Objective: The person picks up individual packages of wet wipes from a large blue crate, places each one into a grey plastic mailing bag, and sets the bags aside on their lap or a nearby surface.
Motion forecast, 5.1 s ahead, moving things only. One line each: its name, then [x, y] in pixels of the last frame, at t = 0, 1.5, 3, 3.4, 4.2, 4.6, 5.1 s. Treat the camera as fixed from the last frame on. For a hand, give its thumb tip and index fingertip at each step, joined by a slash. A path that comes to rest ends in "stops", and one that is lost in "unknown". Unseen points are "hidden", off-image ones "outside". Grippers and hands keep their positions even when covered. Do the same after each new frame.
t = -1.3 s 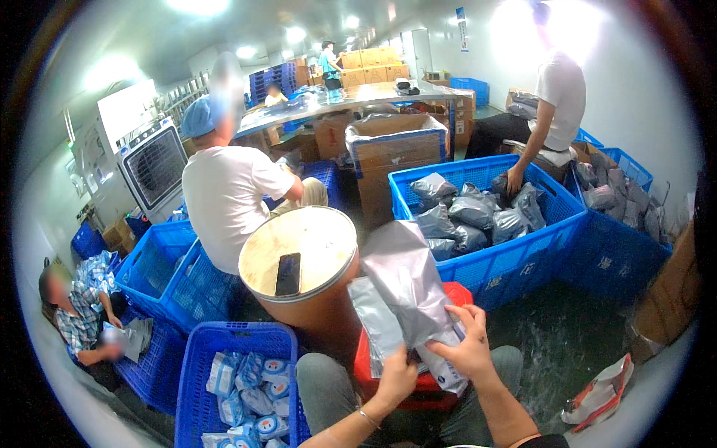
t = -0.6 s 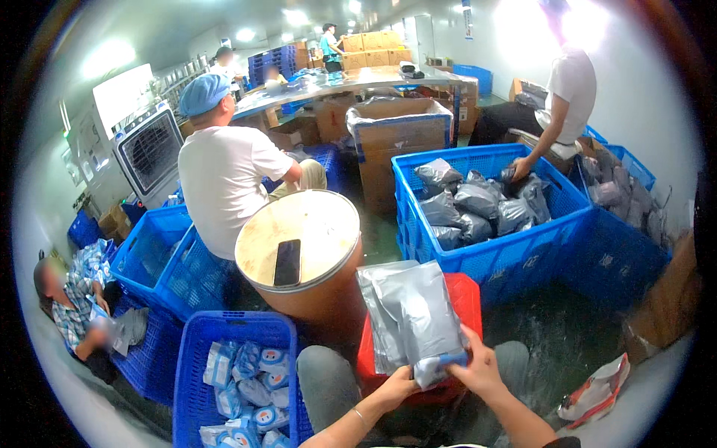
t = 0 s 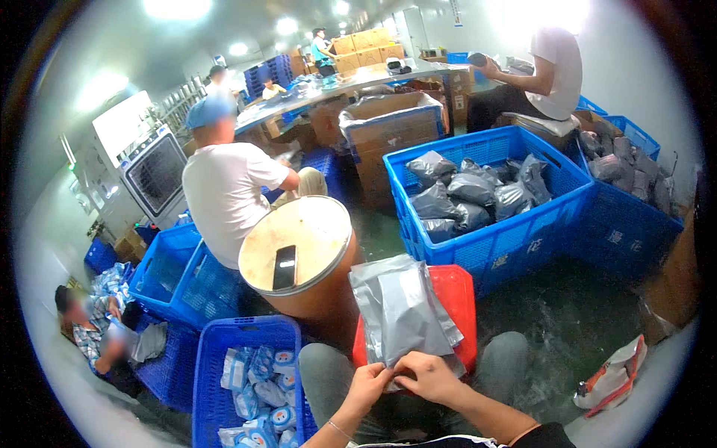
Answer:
grey plastic mailing bag: [406, 316] [414, 333] [433, 294] [525, 116] hidden hidden hidden
blue and white wet wipes pack: hidden hidden hidden outside outside [271, 440] [418, 386]
left hand: [393, 368]/[393, 378] [370, 375]/[370, 362] [399, 335]/[394, 326] [400, 366]/[394, 354] outside outside/[261, 434] [407, 373]/[428, 343]
right hand: [401, 379]/[404, 368] [568, 312]/[582, 287] [446, 319]/[476, 273] [530, 166]/[541, 128] [419, 368]/[424, 334] [426, 379]/[435, 352] [424, 373]/[384, 405]

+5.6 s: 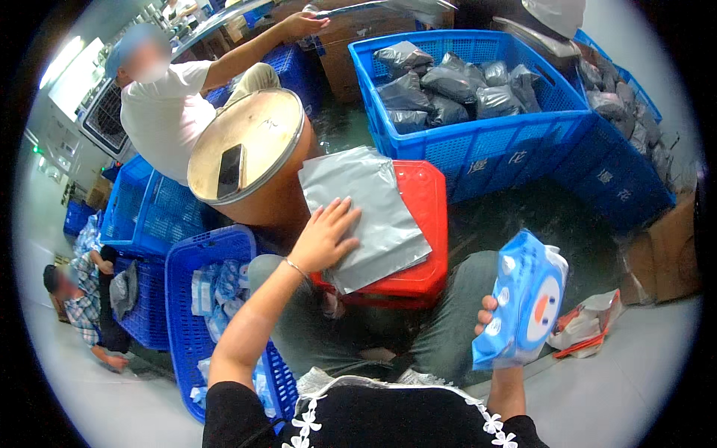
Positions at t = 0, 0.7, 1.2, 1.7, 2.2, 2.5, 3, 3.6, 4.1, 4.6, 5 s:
grey plastic mailing bag: [364, 215] [350, 195] [343, 194] [338, 203] [349, 185] [380, 178] [376, 219] [361, 226] [363, 221] [363, 237] [358, 227]
blue and white wet wipes pack: [521, 302] [379, 249] [383, 251] [407, 254] [410, 276] [414, 269] [416, 273] hidden hidden hidden hidden
left hand: [354, 240]/[355, 206] [356, 229]/[357, 224] [351, 233]/[350, 226] [380, 259]/[375, 255] [368, 247]/[354, 220] [396, 272]/[401, 251] [403, 298]/[418, 286] [360, 292]/[361, 296] [353, 293]/[364, 304] [336, 290]/[338, 278] [352, 295]/[351, 290]
right hand: [540, 298]/[499, 283] [409, 282]/[382, 234] [405, 282]/[384, 236] [395, 270]/[410, 217] [395, 270]/[416, 212] [411, 241]/[436, 185] [417, 271]/[433, 222] [369, 305]/[373, 295] [366, 314]/[371, 306] unknown

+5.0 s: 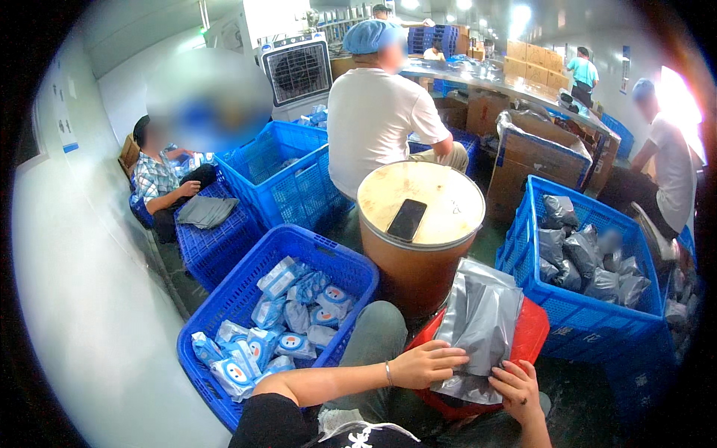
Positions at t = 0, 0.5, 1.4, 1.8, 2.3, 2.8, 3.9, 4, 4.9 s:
grey plastic mailing bag: [484, 330] [492, 317] [537, 325] hidden hidden hidden hidden hidden hidden
blue and white wet wipes pack: [234, 376] [234, 376] [234, 376] [234, 376] [234, 376] [230, 381] [531, 446] outside [500, 365]
left hand: [441, 376]/[444, 372] [456, 346]/[454, 345] [502, 324]/[511, 306] [472, 358]/[479, 332] [287, 330]/[275, 317] [249, 373]/[218, 363] [469, 347]/[489, 325] [473, 349]/[488, 324] [466, 336]/[465, 333]
right hand: [501, 390]/[494, 383] [517, 359]/[516, 365] [547, 359]/[568, 330] unknown

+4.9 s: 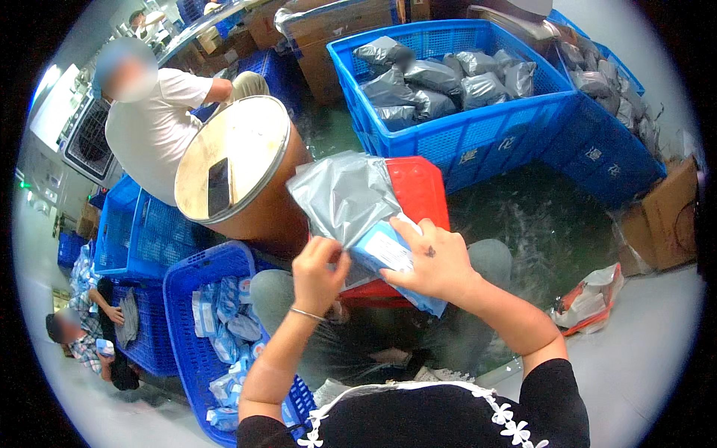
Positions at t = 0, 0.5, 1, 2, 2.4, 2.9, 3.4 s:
grey plastic mailing bag: [345, 202] [336, 189] [355, 215] [362, 232] [367, 243] [358, 233] [353, 219]
blue and white wet wipes pack: [398, 260] [407, 281] [401, 279] hidden hidden hidden hidden
left hand: [344, 251]/[339, 251] [360, 268]/[348, 245] [394, 288]/[393, 268] [356, 299]/[358, 306] [340, 305]/[341, 299] [358, 299]/[355, 295] [335, 250]/[327, 243]
right hand: [391, 272]/[395, 217] [390, 280]/[406, 223] [420, 307]/[417, 224] [367, 323]/[371, 313] [630, 252]/[629, 247] [428, 253]/[409, 251] [382, 212]/[385, 207]

